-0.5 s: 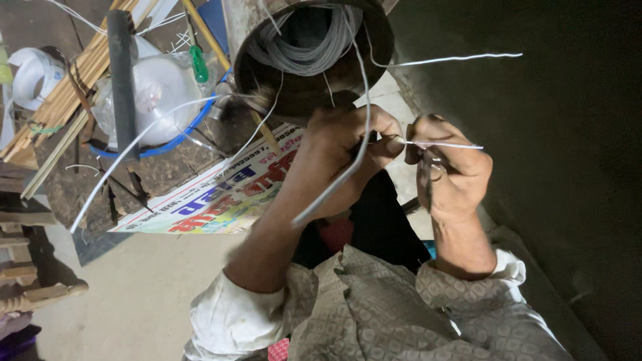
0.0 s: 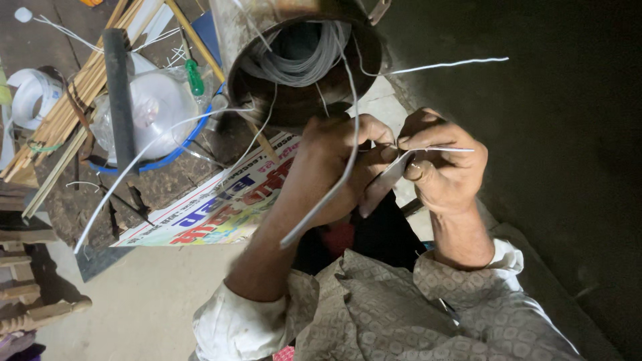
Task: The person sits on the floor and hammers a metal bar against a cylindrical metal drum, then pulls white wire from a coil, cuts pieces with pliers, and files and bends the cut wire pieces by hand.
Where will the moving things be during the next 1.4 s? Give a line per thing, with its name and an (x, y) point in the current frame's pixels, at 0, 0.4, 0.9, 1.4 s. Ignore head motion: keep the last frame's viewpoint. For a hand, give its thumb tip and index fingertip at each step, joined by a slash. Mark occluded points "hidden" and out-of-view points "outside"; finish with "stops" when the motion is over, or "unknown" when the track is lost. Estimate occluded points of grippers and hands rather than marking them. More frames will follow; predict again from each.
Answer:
short white wire piece: (433, 149) (430, 158) (425, 162) (424, 165)
metal knife blade: (396, 170) (582, 127) (425, 135) (416, 136)
right hand: (411, 175)/(409, 146) (579, 124)/(572, 111) (426, 167)/(428, 131) (402, 163)/(411, 122)

